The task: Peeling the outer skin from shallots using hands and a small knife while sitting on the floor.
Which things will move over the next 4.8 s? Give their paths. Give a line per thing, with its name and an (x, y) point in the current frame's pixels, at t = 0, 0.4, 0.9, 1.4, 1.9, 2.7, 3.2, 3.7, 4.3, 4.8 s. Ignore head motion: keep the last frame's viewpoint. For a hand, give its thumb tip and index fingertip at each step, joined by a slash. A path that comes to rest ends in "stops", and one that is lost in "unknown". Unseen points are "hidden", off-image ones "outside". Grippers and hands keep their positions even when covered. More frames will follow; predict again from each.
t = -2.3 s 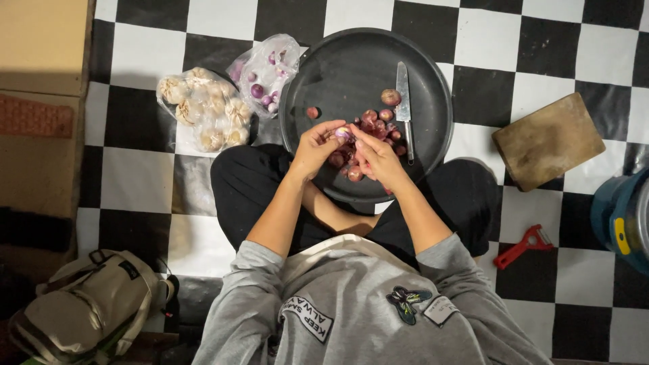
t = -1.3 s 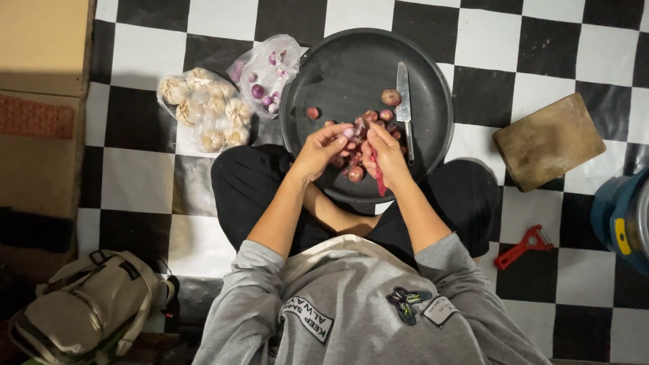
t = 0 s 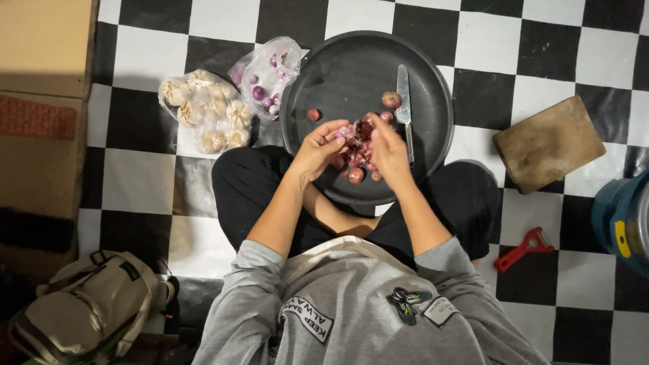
small red-handled knife: (379, 157) (370, 173) (383, 166) (378, 162) (365, 160) (377, 166) (392, 167) (409, 155) (403, 152) (357, 157)
purple shallot: (344, 133) (343, 133) (348, 135) (341, 131) (344, 131) (347, 138) (273, 83) (272, 76) stops
small reddish-purple shallot: hidden hidden hidden hidden hidden hidden hidden (364, 112) (359, 116) (337, 135)
left hand: (343, 139)/(344, 122) (345, 140)/(341, 125) (344, 140)/(344, 123) (338, 133)/(340, 116) (336, 131)/(342, 121) (340, 135)/(348, 128) (284, 90)/(281, 78) (372, 119)/(367, 111) (366, 120)/(358, 107) (336, 140)/(336, 127)
right hand: (377, 137)/(371, 120) (358, 147)/(354, 129) (381, 132)/(374, 119) (369, 140)/(373, 134) (348, 154)/(348, 127) (370, 136)/(361, 125) (384, 128)/(384, 127) (412, 116)/(409, 113) (402, 120)/(401, 110) (347, 153)/(343, 133)

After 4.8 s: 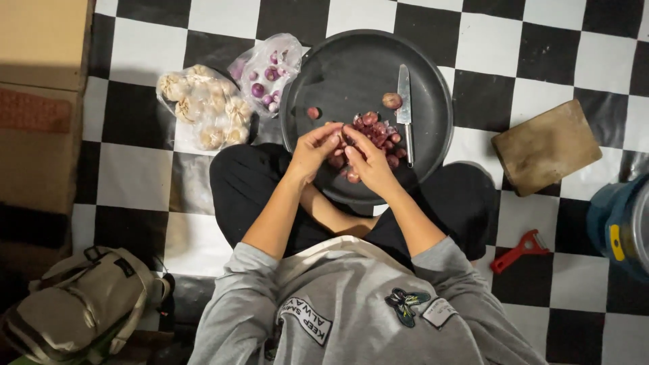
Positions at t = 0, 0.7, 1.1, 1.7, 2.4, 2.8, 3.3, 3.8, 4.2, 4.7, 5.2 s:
small red-handled knife: (359, 155) (360, 155) (361, 154) (363, 152) (364, 154) (365, 154) (382, 163) (363, 156) stops
right hand: (349, 151)/(345, 131) (346, 152)/(344, 131) (347, 152)/(345, 134) (351, 150)/(349, 130) (354, 148)/(350, 133) (356, 148)/(351, 134) (377, 134)/(372, 123) (349, 153)/(347, 130) stops

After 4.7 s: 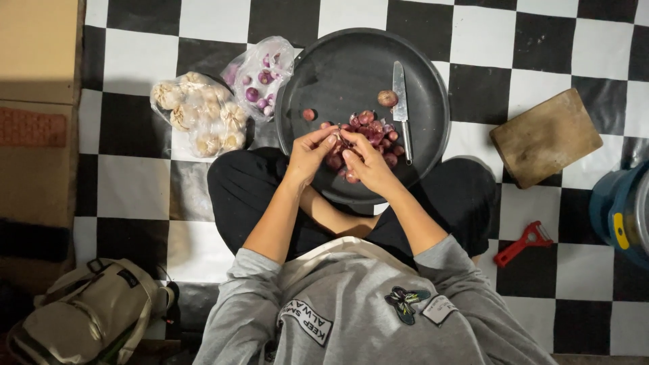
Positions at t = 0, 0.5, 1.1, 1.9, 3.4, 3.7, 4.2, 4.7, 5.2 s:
small red-handled knife: (357, 156) (355, 155) (369, 170) (370, 157) (360, 156) (375, 159) (357, 156) stops
right hand: (347, 152)/(342, 134) (342, 153)/(339, 135) (361, 135)/(356, 133) (355, 144)/(351, 128) (346, 150)/(343, 138) (368, 134)/(362, 125) (344, 154)/(343, 136) (345, 150)/(352, 139) (346, 148)/(343, 135)

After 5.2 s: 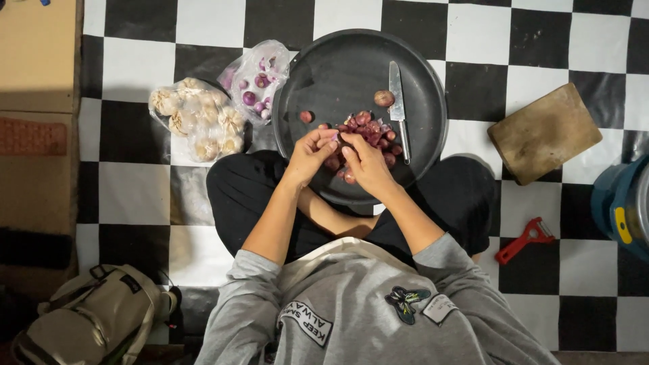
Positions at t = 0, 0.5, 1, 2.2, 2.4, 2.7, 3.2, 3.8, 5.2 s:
small red-handled knife: (355, 156) (371, 156) (352, 159) (350, 157) (351, 158) (352, 157) (365, 170) (371, 162) (352, 157)
left hand: (334, 144)/(334, 132) (331, 142)/(335, 124) (335, 141)/(332, 125) (331, 139)/(328, 126) (332, 141)/(328, 127) (336, 144)/(332, 128) (336, 144)/(335, 128) (335, 145)/(328, 120) (337, 145)/(331, 127)
right hand: (343, 149)/(339, 136) (362, 137)/(361, 125) (337, 155)/(337, 134) (336, 154)/(338, 130) (337, 154)/(337, 133) (340, 149)/(338, 137) (356, 136)/(353, 135) (355, 138)/(361, 132) (338, 153)/(338, 134)

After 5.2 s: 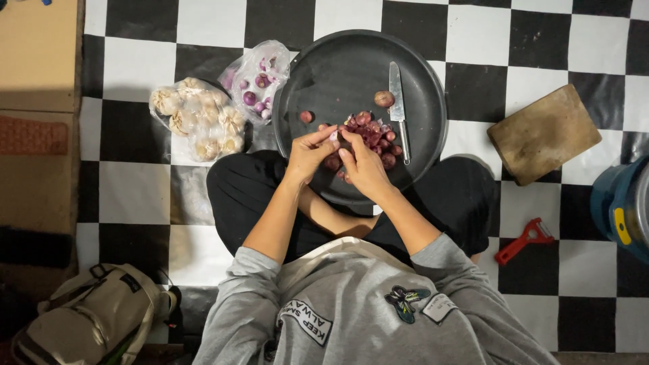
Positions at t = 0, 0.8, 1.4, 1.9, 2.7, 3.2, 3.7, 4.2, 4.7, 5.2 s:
small red-handled knife: (354, 156) (353, 154) (367, 166) (376, 162) (355, 154) (375, 164) (425, 89) (418, 94) (411, 111) (411, 111)
silver steel knife: (398, 111) (398, 111) (398, 111) (398, 111) (398, 111) (398, 111) (398, 111) (398, 111) (397, 112) (461, 108)
small reddish-purple shallot: (334, 136) (334, 138) (339, 134) (332, 131) (331, 132) (333, 135) (247, 79) hidden hidden hidden
left hand: (339, 144)/(333, 126) (340, 147)/(334, 128) (336, 143)/(335, 124) (328, 136)/(329, 122) (331, 137)/(334, 128) (326, 132)/(338, 122) (259, 82)/(257, 79) (255, 96)/(253, 88) (386, 135)/(386, 135) (373, 133)/(377, 117)
right hand: (339, 152)/(340, 133) (341, 149)/(341, 135) (359, 133)/(352, 131) (360, 134)/(356, 135) (340, 148)/(337, 131) (373, 126)/(367, 124) (405, 97)/(422, 83) (402, 106)/(408, 98) (396, 121)/(406, 109) (463, 95)/(454, 99)

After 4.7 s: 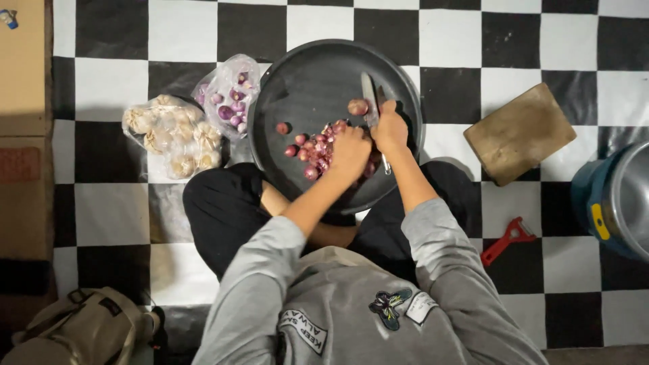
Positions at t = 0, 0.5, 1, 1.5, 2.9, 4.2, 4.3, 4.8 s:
silver steel knife: (374, 122) (429, 121) (338, 173) (321, 165) (338, 167) (324, 166) (325, 165) (335, 168)
red-skinned shallot: (361, 136) (353, 131) (312, 145) (311, 151) (324, 153) (321, 156) (320, 155) (323, 150)
left hand: (366, 143)/(366, 143) (353, 142)/(356, 126) (313, 150)/(311, 133) (312, 154)/(314, 139) (323, 155)/(324, 142) (320, 154)/(321, 146) (319, 156)/(319, 147) (323, 154)/(321, 137)
right hand: (376, 128)/(386, 115) (436, 102)/(428, 107) (341, 139)/(327, 154) (319, 168)/(319, 143) (345, 138)/(342, 144) (319, 166)/(322, 153) (321, 165)/(323, 152) (342, 144)/(343, 150)

